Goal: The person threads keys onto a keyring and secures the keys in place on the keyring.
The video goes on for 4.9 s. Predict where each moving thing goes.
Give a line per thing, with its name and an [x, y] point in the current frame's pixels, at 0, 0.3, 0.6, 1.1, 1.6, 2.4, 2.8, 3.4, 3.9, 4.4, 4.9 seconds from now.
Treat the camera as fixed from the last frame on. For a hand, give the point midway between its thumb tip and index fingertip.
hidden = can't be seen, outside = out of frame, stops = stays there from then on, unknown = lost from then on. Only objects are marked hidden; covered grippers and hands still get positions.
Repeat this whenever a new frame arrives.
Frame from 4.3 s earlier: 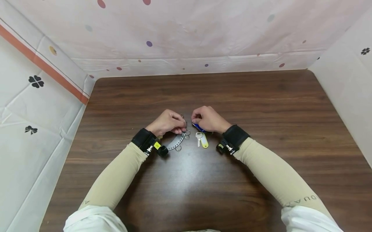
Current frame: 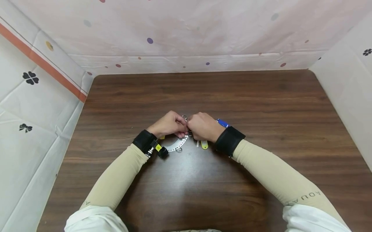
metal key organizer ring with yellow grip: [176, 137] [176, 136] [176, 135] [176, 135] [177, 135] [177, 131] [175, 128] stops

